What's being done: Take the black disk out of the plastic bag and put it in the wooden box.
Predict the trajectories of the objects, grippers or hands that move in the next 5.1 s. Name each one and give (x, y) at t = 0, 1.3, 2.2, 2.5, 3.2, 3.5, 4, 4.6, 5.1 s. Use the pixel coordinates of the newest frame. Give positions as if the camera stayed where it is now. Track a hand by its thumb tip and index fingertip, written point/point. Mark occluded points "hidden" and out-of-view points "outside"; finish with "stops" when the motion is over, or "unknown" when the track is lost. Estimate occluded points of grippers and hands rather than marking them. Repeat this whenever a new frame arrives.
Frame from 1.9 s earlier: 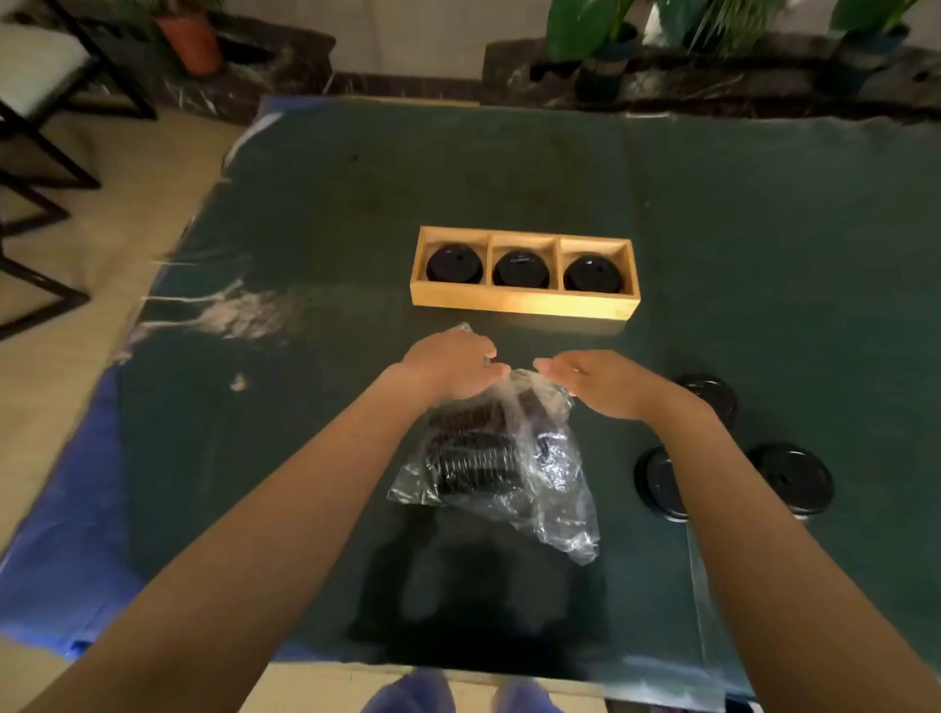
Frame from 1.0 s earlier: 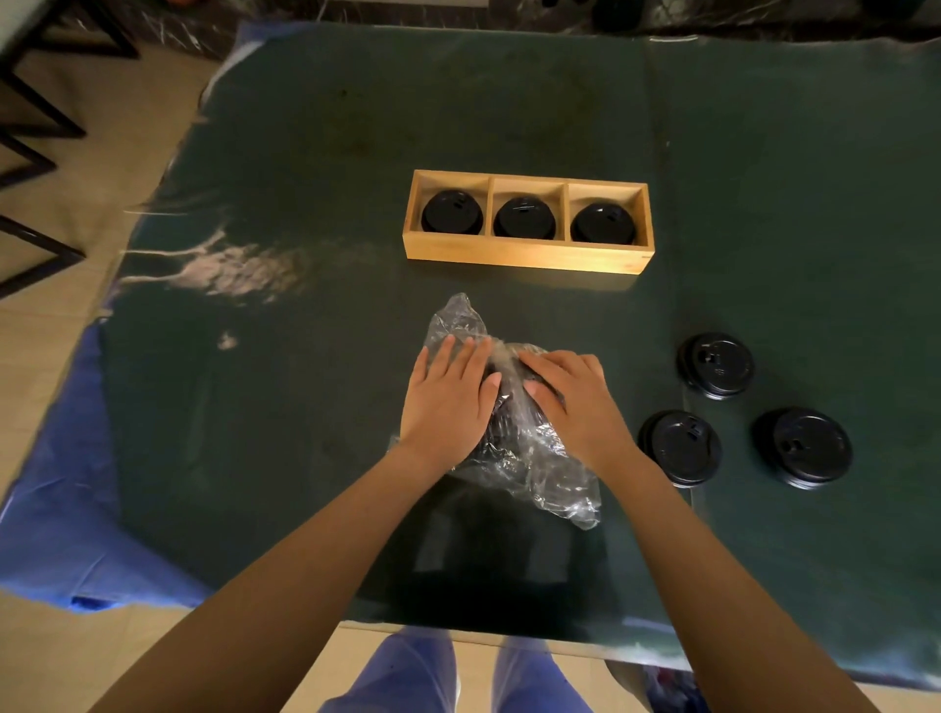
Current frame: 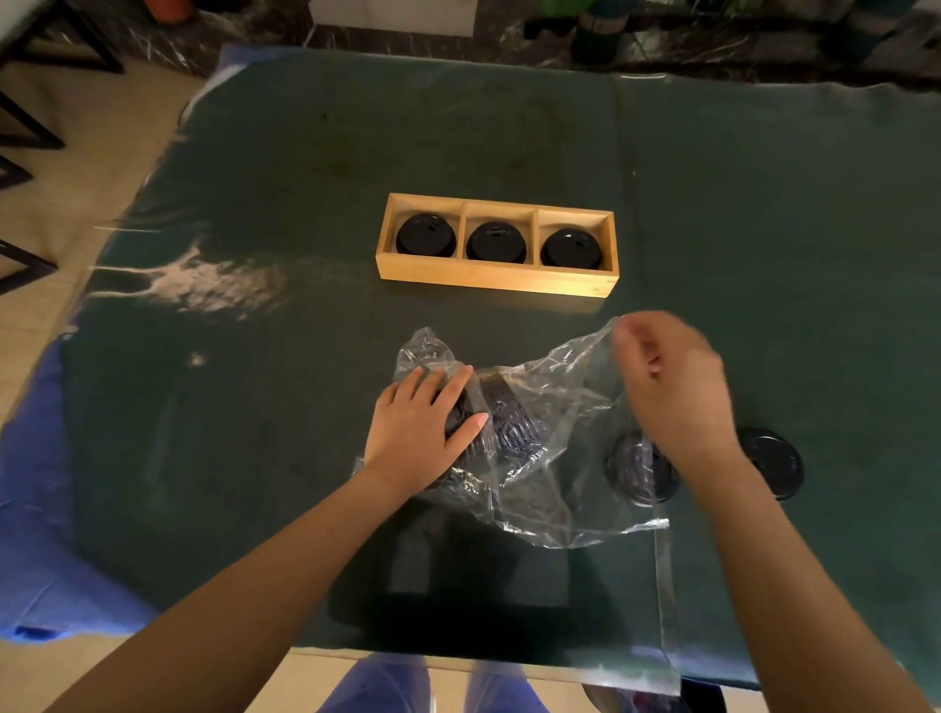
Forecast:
clear plastic bag: (522, 444) (542, 441) (541, 443) (542, 444) (531, 432) stops
stack of black lids: (510, 423) (510, 423) (518, 410) (518, 411) (513, 399) (508, 387) (525, 389) (540, 418) (528, 422)
left hand: (480, 414)/(462, 368) (482, 422)/(459, 369) (483, 417)/(459, 367) (484, 419)/(463, 371) (474, 417)/(463, 389) (466, 414)/(463, 386) (463, 411)/(472, 378) stops
right hand: (607, 340)/(613, 348) (525, 458)/(486, 371) (510, 451)/(511, 377) (508, 446)/(509, 379) (489, 413)/(515, 374) (481, 390)/(509, 364) (539, 379)/(551, 365) (538, 465)/(564, 387) (522, 465)/(547, 388)

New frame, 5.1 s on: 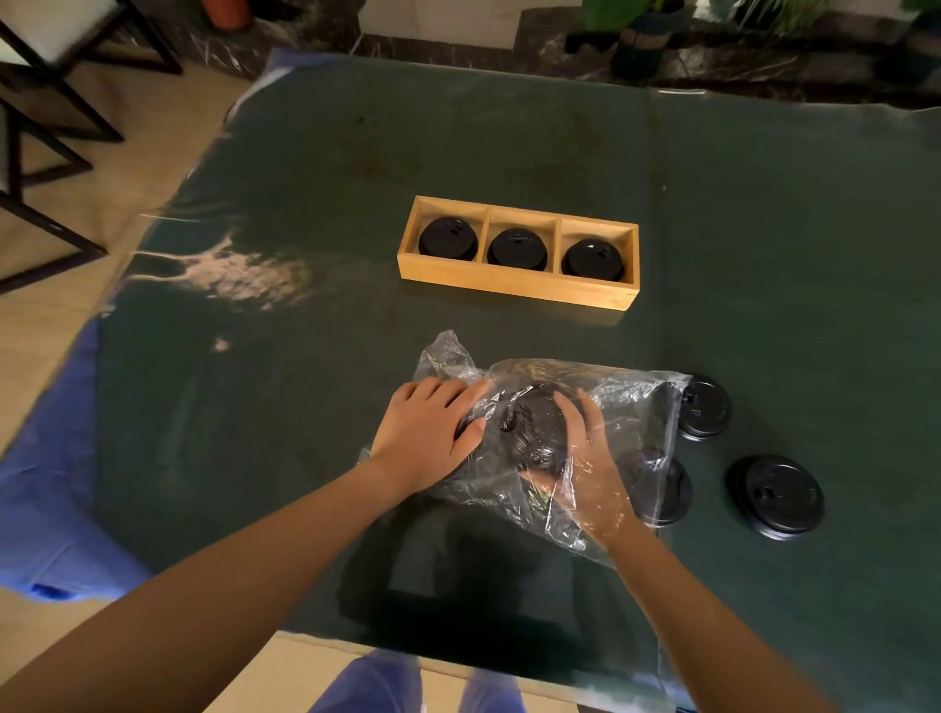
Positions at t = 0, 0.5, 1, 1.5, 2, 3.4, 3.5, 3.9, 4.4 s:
clear plastic bag: (541, 444) (549, 446) (550, 406) (540, 390) (518, 395) (550, 425) (548, 428) (553, 414) (536, 412)
stack of black lids: (535, 431) (606, 453) (641, 269) (450, 185) (433, 220) (445, 219) stops
stack of black lids: (464, 430) (464, 430) (464, 430) (464, 430) (464, 430) (464, 430) (464, 430) (464, 430) (437, 426)
left hand: (478, 416)/(482, 379) (478, 412)/(482, 374) (477, 376)/(467, 350) (475, 371)/(468, 348) (475, 369)/(469, 344) (466, 388)/(465, 356) (462, 391)/(461, 358) (451, 393)/(446, 353) (438, 379)/(427, 336)
right hand: (526, 474)/(557, 397) (581, 494)/(617, 406) (615, 326)/(681, 242) (452, 234)/(470, 159) (430, 244)/(447, 196) (611, 459)/(610, 432) (571, 479)/(569, 407) (453, 464)/(456, 367) (404, 415)/(431, 381)

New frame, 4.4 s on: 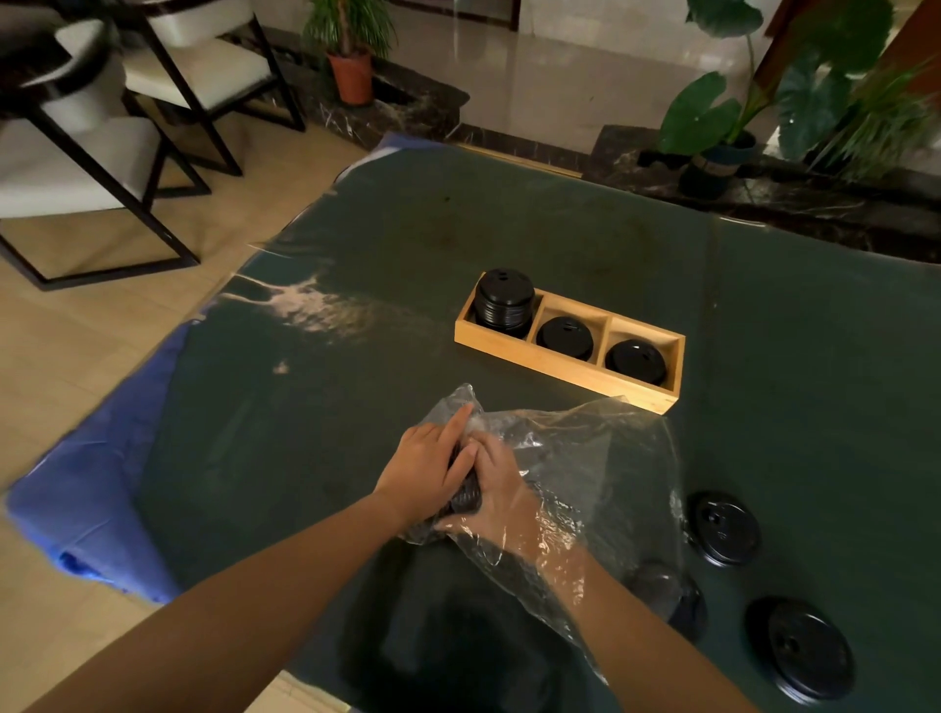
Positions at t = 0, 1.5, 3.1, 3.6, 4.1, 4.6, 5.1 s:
stack of black lids: (465, 490) (525, 501) hidden (532, 498) (572, 518) (698, 371) (568, 316)
left hand: (473, 443)/(470, 400) (513, 465)/(502, 436) (493, 459)/(487, 432) (492, 462)/(485, 435) (494, 457)/(488, 431) (493, 448)/(488, 422) (499, 445)/(490, 416)
right hand: (435, 471)/(465, 444) (502, 544)/(532, 466) unknown

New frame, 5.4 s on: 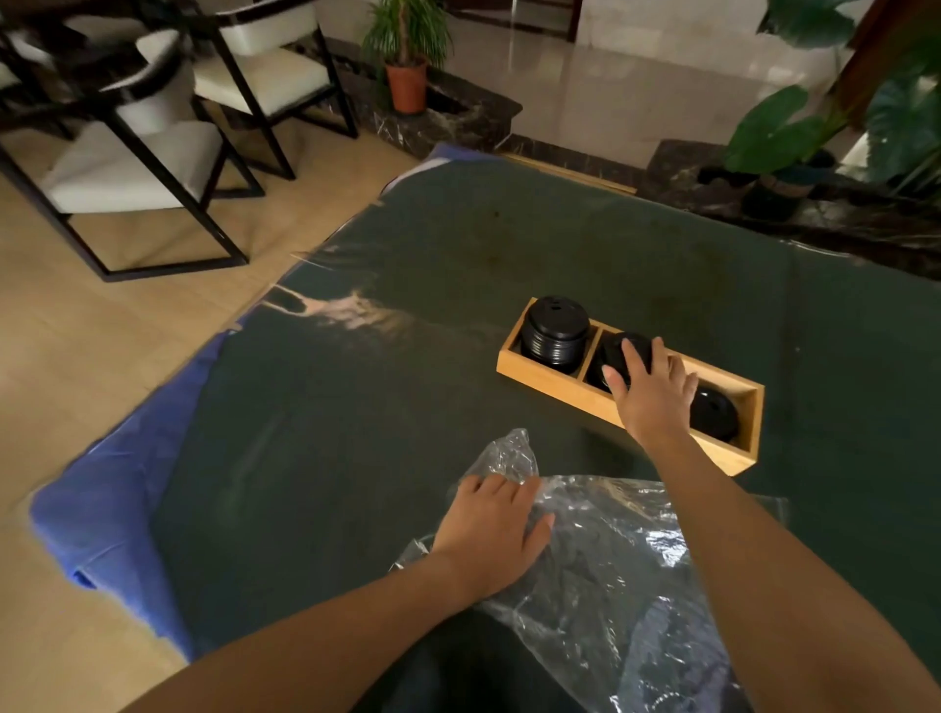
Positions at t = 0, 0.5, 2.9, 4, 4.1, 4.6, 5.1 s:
clear plastic bag: (610, 576) (619, 602) (609, 655) (617, 639) (611, 638) (620, 621) (617, 602)
short stack of black lids: hidden hidden hidden (580, 586) (629, 609) (921, 668) (760, 410)
left hand: (549, 513)/(535, 469) (546, 516)/(534, 476) (515, 493)/(525, 445) (536, 523)/(548, 484) (542, 523)/(559, 483) (537, 530)/(534, 481) (540, 533)/(528, 484)
right hand: (613, 367)/(633, 339) (625, 362)/(653, 323) unknown

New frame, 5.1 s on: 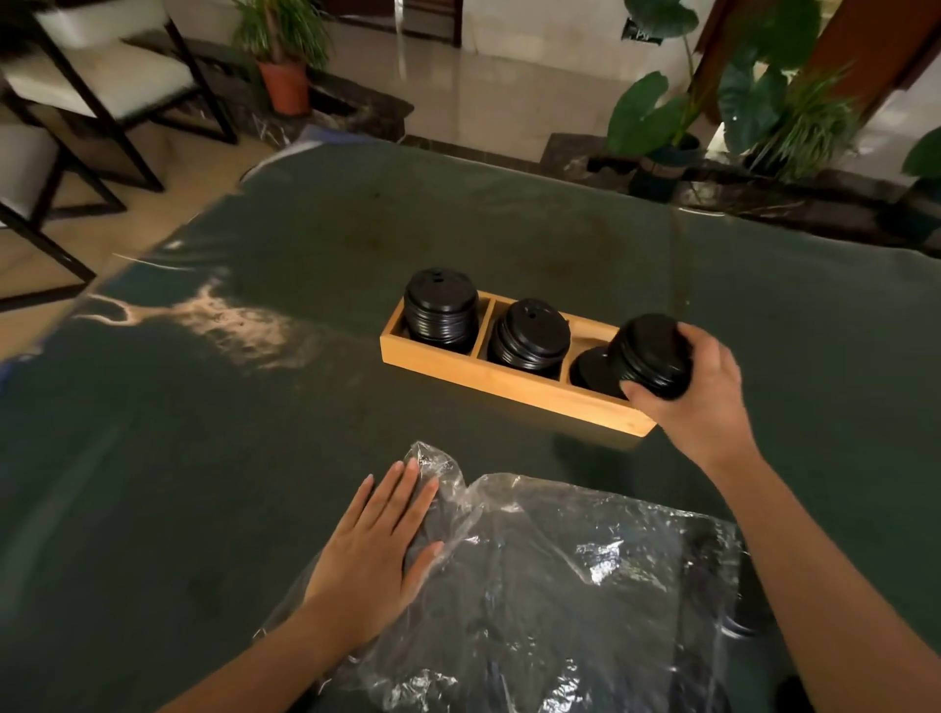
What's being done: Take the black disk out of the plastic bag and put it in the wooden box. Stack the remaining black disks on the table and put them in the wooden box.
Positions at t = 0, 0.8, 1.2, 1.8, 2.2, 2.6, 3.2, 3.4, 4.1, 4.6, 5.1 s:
short stack of black lids: (650, 357) (597, 363) (602, 365) (617, 371) stops
black round lid: (740, 595) (740, 595) (740, 595) (740, 595) (786, 614) (758, 593) outside outside outside outside outside
black round lid: outside outside outside outside outside outside (756, 709) outside outside outside outside
left hand: (437, 538)/(422, 483) (434, 539)/(417, 484) (443, 537)/(430, 475) (460, 457)/(446, 450) (830, 573)/(825, 544) outside/(689, 616) outside/(778, 604) outside/(906, 618) outside/(894, 676) outside outside/(905, 699)
right hand: (621, 390)/(669, 327) (596, 371)/(621, 339) (593, 371)/(627, 344) (740, 454)/(745, 441) (729, 603)/(747, 548) (721, 610)/(773, 533) outside/(879, 699) outside/(902, 709) outside outside outside

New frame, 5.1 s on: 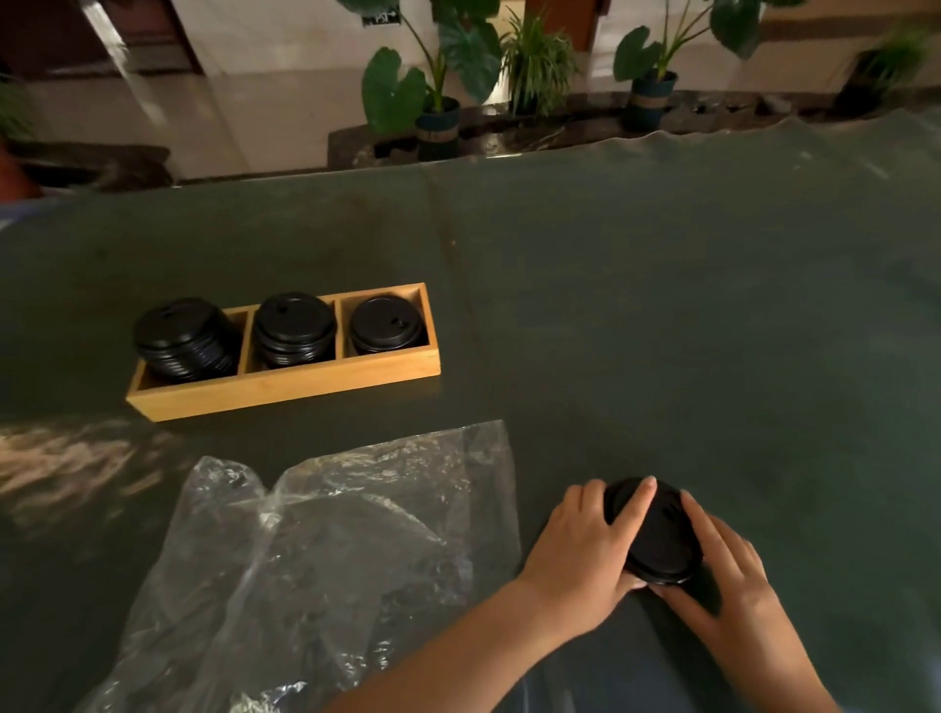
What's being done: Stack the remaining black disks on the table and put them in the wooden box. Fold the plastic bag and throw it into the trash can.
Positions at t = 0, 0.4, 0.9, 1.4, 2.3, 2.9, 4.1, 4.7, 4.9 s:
clear plastic bag: (324, 581) (324, 581) (324, 581) (324, 581) (324, 581) (324, 581) (249, 580) outside outside
black round lid: (653, 540) (584, 404) (357, 293) (289, 323) (286, 319) (272, 314) (162, 346) hidden hidden
black round lid: (653, 528) (579, 391) (339, 276) (272, 307) (267, 305) (240, 304) (218, 317) stops
wide black round lid: (653, 548) (582, 413) (356, 302) (290, 331) (289, 328) (274, 326) (163, 357) hidden hidden
left hand: (642, 566)/(651, 471) (582, 442)/(576, 340) (351, 321)/(319, 236) (294, 341)/(255, 279) (285, 337)/(246, 299) (251, 343)/(224, 307) outside/(31, 437) outside outside
right hand: (653, 600)/(678, 503) (581, 459)/(608, 359) (359, 325)/(361, 245) (295, 338)/(292, 274) (291, 338)/(295, 277) (300, 339)/(300, 267) (291, 427)/(309, 449) (219, 313)/(305, 358) (347, 297)/(406, 348)

